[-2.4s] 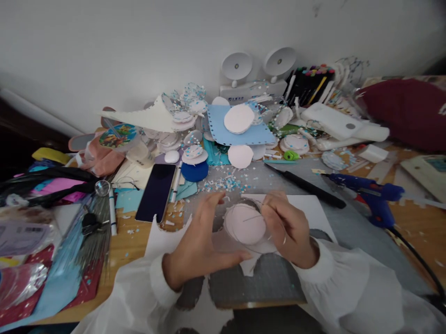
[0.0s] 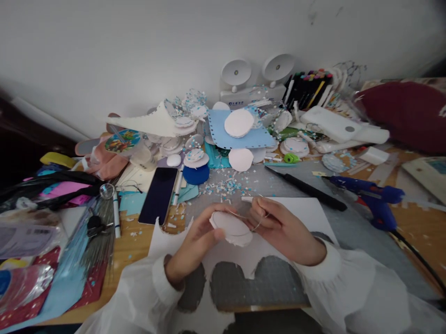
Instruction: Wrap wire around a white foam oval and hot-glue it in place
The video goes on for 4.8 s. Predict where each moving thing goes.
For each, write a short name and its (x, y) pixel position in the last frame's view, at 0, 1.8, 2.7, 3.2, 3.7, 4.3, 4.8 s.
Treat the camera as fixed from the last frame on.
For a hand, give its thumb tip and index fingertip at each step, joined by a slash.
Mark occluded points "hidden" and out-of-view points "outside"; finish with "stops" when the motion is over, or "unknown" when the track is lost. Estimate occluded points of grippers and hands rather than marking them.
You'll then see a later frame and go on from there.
white foam oval: (231, 228) (224, 213) (226, 217) stops
thin silver wire: (248, 225) (230, 217) (243, 214) stops
blue hot glue gun: (371, 195) (438, 176) (311, 221) (308, 224) (308, 225) (311, 225) (312, 227)
left hand: (222, 232)/(233, 212) (206, 205)/(226, 200) (216, 224)/(226, 201) (221, 229)/(227, 202) (222, 231)/(228, 201) (221, 236)/(226, 201) (220, 239)/(226, 199)
right hand: (257, 197)/(265, 219) (362, 185)/(409, 197) (275, 210)/(292, 207) (275, 210)/(288, 210) (278, 212)/(288, 212) (280, 215)/(289, 211) (280, 219)/(290, 213)

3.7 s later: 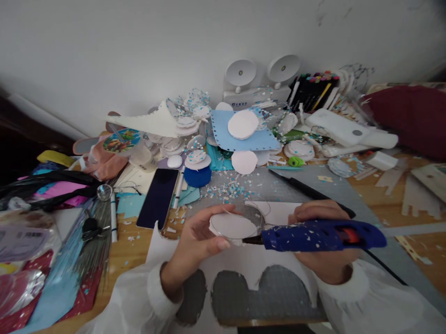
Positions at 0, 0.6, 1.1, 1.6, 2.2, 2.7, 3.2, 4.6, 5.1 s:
blue hot glue gun: (321, 236) (324, 236) (325, 238) (326, 238) (327, 238) (330, 237) (329, 240) (392, 233) (395, 222)
left hand: (228, 241)/(232, 207) (227, 247)/(231, 207) (226, 250)/(231, 205) (224, 252)/(231, 206) (221, 251)/(231, 205) (217, 250)/(229, 205) (225, 251)/(230, 205) (223, 248)/(219, 199) (221, 246)/(219, 208)
right hand: (286, 220)/(299, 221) (289, 224)/(300, 220) (290, 228)/(300, 222) (291, 228)/(303, 223) (291, 228)/(304, 221) (294, 230)/(307, 221) (297, 229)/(304, 222) (342, 225)/(364, 227) unknown

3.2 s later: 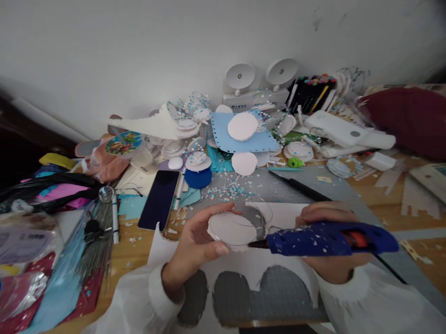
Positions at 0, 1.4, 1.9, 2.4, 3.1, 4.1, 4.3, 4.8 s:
white foam oval: (232, 230) (227, 225) (228, 226) (226, 230) (235, 242) (236, 241) (236, 241) (238, 245)
thin silver wire: (251, 225) (242, 224) (242, 225) (241, 229) (255, 240) (255, 242) stops
blue hot glue gun: (328, 239) (389, 232) (391, 221) (393, 208) stops
left hand: (225, 250)/(231, 206) (223, 248)/(219, 200) (222, 246)/(219, 209) (211, 228)/(229, 212) (219, 244)/(245, 222) (218, 242)/(242, 216) (218, 242)/(240, 215) (220, 250)/(244, 218)
right hand: (296, 229)/(303, 222) (341, 225)/(362, 227) unknown

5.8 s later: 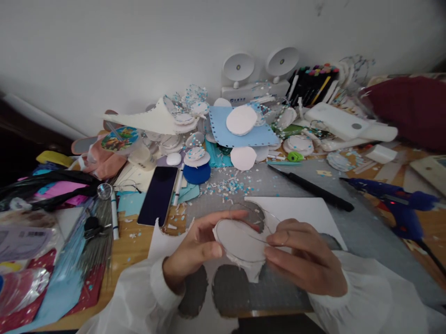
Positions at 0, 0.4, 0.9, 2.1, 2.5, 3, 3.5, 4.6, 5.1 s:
white foam oval: (240, 242) (240, 234) (233, 219) (242, 225) (242, 228) (243, 234) (246, 232) (253, 223) (251, 225)
thin silver wire: (258, 238) (255, 232) (248, 223) (251, 228) (250, 228) (243, 236) (255, 238) (257, 226) (256, 228)
left hand: (222, 251)/(246, 213) (224, 243)/(229, 258) (223, 233)/(220, 253) (230, 234)/(225, 256) (231, 236)/(226, 259) (232, 240)/(227, 261) (218, 215)/(222, 244) unknown
right hand: (271, 249)/(264, 256) (267, 243)/(263, 253) (269, 239)/(267, 231) (269, 226)/(265, 212) (268, 225)/(260, 204) (264, 228)/(251, 216) (258, 216)/(256, 213) (258, 207)/(256, 207) (257, 210)/(254, 209)

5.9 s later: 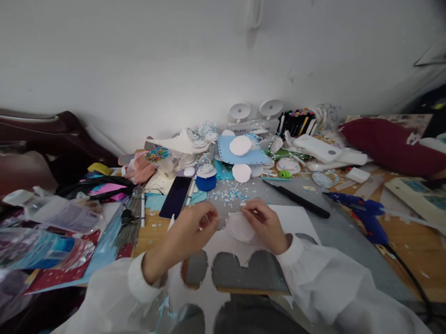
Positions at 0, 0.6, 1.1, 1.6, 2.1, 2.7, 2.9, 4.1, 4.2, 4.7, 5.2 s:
white foam oval: (241, 226) (239, 219) (241, 219) (240, 216) (240, 217) (241, 214) (241, 213) (235, 222) (235, 222) (235, 223) (231, 216)
thin silver wire: (243, 230) (243, 224) (246, 227) (244, 224) (243, 225) (246, 222) (246, 221) (238, 220) (237, 221) (237, 221) (233, 218)
left hand: (218, 218)/(218, 222) (230, 212)/(227, 219) (234, 216)/(229, 225) (230, 213)/(227, 222) (230, 213)/(225, 222) (230, 217)/(228, 215) (242, 232)/(230, 193) (245, 235)/(240, 206) (245, 236)/(241, 208) (246, 237)/(241, 207) (241, 229)/(235, 199)
right hand: (242, 210)/(243, 212) (243, 213)/(249, 223) (246, 211)/(255, 223) (246, 209)/(257, 221) (246, 211)/(256, 223) (248, 208)/(256, 220) (251, 205)/(256, 217) (248, 212)/(240, 208) (247, 213)/(238, 209) (246, 215)/(237, 212) (243, 230)/(234, 220)

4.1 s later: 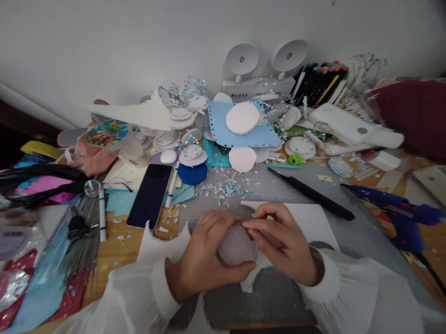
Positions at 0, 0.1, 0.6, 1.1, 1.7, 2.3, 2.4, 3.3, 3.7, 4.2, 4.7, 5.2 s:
white foam oval: (237, 246) (236, 247) (236, 246) (230, 236) (233, 240) (233, 240) (237, 241) (225, 233) (220, 238) (224, 249) (227, 257) (227, 256)
thin silver wire: (241, 244) (240, 244) (240, 243) (234, 240) hidden hidden hidden (240, 236) (232, 243) (234, 246) (234, 253) (235, 253)
left hand: (251, 264)/(245, 221) (251, 264)/(246, 224) (253, 266)/(245, 221) (244, 250)/(236, 209) (254, 268)/(242, 219) (248, 263)/(243, 217) (249, 267)/(240, 210) (235, 265)/(236, 205) (217, 215)/(242, 214) (229, 229)/(246, 226) (233, 228)/(259, 251) (232, 226)/(259, 259)
right hand: (255, 229)/(244, 226) (254, 230)/(242, 227) (252, 232)/(239, 230) (249, 260)/(236, 248) (244, 271)/(229, 259) (245, 268)/(228, 256) (250, 262)/(232, 246) (261, 253)/(253, 241) (247, 251)/(241, 258) (255, 242)/(243, 233) (257, 243)/(238, 245) (256, 241)/(239, 248)

